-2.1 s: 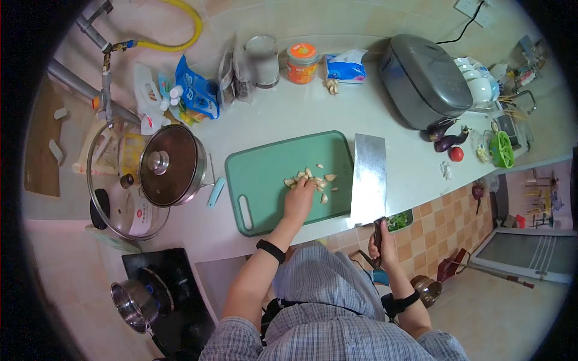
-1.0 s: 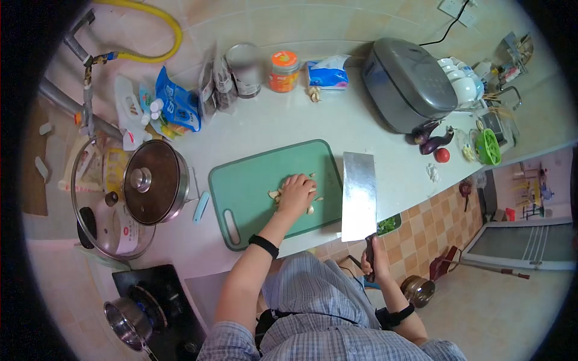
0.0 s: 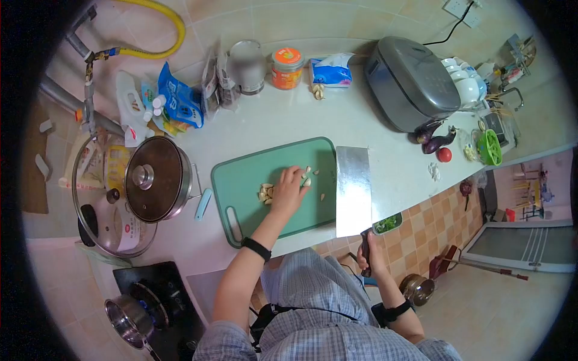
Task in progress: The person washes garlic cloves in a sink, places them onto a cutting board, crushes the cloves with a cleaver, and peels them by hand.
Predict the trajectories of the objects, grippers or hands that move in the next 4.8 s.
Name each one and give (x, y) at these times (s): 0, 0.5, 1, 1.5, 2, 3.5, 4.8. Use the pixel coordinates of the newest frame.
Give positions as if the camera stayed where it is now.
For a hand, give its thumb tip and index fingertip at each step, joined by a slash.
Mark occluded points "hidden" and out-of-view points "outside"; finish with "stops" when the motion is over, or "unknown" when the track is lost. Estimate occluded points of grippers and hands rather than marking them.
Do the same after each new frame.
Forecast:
steel cleaver with wooden handle: (355, 203) (335, 208) (360, 204) (396, 207) (403, 208) (353, 206) (315, 210)
small group of garlic cloves: (308, 178) (306, 178) (307, 181) (307, 183) (308, 185) (316, 188) hidden
single garlic clove: hidden (357, 194) (357, 194) (357, 194) (355, 183) hidden hidden
left hand: (307, 185)/(302, 172) (301, 183)/(300, 174) (318, 172)/(317, 166) (315, 186)/(316, 180) (359, 195)/(357, 190) (305, 191)/(317, 184) (270, 207)/(259, 188)
right hand: (372, 233)/(362, 255) (354, 234)/(347, 257) (374, 236)/(364, 258) (406, 242)/(391, 260) (412, 244)/(394, 262) (372, 236)/(365, 259) (334, 238)/(333, 258)

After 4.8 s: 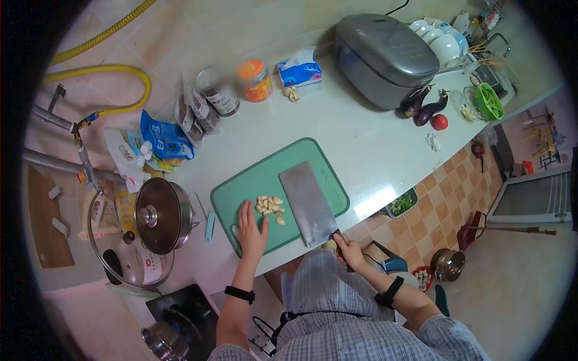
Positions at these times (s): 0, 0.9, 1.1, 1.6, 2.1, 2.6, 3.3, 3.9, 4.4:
steel cleaver with wooden handle: (312, 211) (333, 191) (347, 185) (317, 201) (350, 191) (383, 192) (319, 155) (302, 151) (303, 156)
single garlic clove: hidden hidden hidden (335, 160) (336, 158) (338, 156) (225, 231) (227, 239) (245, 220)
left hand: (266, 218)/(251, 202) (277, 225)/(266, 207) (278, 218)/(269, 201) (266, 217)/(255, 204) (315, 176)/(312, 167) (339, 159)/(337, 156) (227, 233)/(226, 228) (224, 237)/(227, 233) (243, 220)/(246, 218)
right hand: (336, 235)/(340, 255) (360, 217)/(361, 247) (374, 211)/(375, 241) (343, 224)/(344, 247) (375, 222)/(373, 251) (402, 226)/(394, 255) (357, 167)/(373, 180) (340, 147)/(345, 139) (342, 152)/(337, 142)

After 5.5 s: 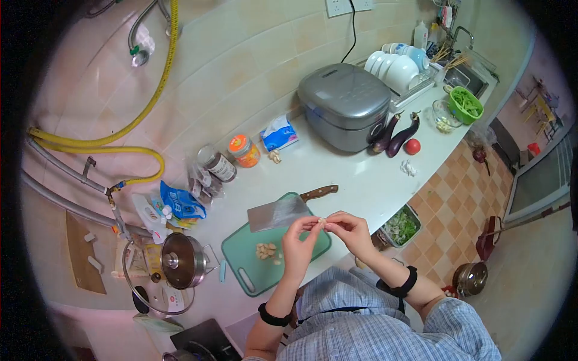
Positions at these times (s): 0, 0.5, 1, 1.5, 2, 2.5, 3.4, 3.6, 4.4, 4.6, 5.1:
single garlic clove: (322, 221) (405, 201) (433, 198) (431, 194) (433, 195) (438, 196) (439, 193) (439, 195) (419, 203) (413, 211) (404, 223)
left hand: (319, 225)/(316, 217) (398, 206)/(396, 202) (422, 205)/(419, 200) (423, 202)/(424, 195) (426, 201)/(425, 196) (426, 203)/(426, 199) (428, 201)/(427, 196) (430, 202)/(429, 197) (413, 209)/(412, 209) (408, 215)/(409, 214) (402, 227)/(402, 224)
right hand: (328, 227)/(324, 222) (401, 211)/(399, 207) (432, 203)/(429, 199) (426, 200)/(423, 199) (427, 200)/(425, 198) (434, 201)/(434, 198) (436, 199)/(439, 193) (435, 199)/(437, 193) (420, 212)/(421, 206) (419, 218)/(419, 214) (412, 227)/(410, 225)

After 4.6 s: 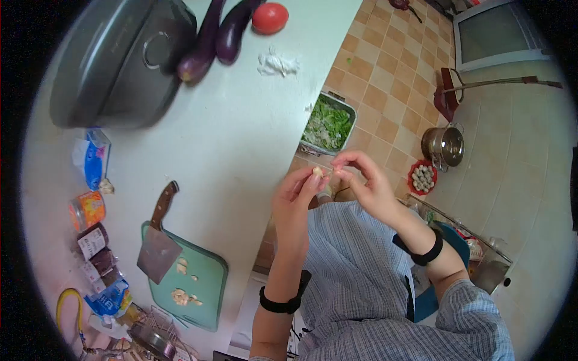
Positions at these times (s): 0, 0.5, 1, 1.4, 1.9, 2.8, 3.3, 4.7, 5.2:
single garlic clove: (318, 171) (318, 178) (318, 169) (354, 129) (362, 127) (354, 146) (356, 149) (356, 151) (362, 154)
left hand: (313, 176)/(316, 167) (316, 183)/(316, 174) (317, 171)/(316, 167) (356, 129)/(352, 126) (362, 128)/(360, 125) (352, 148)/(351, 144) (351, 150)/(354, 146) (357, 154)/(354, 147) (363, 158)/(361, 154)
right hand: (340, 172)/(338, 160) (335, 176)/(330, 172) (342, 168)/(338, 167) (377, 151)/(373, 150) (375, 131)/(371, 126) (358, 148)/(356, 146) (360, 150)/(358, 150) (362, 153)/(359, 149) (366, 154)/(363, 153)

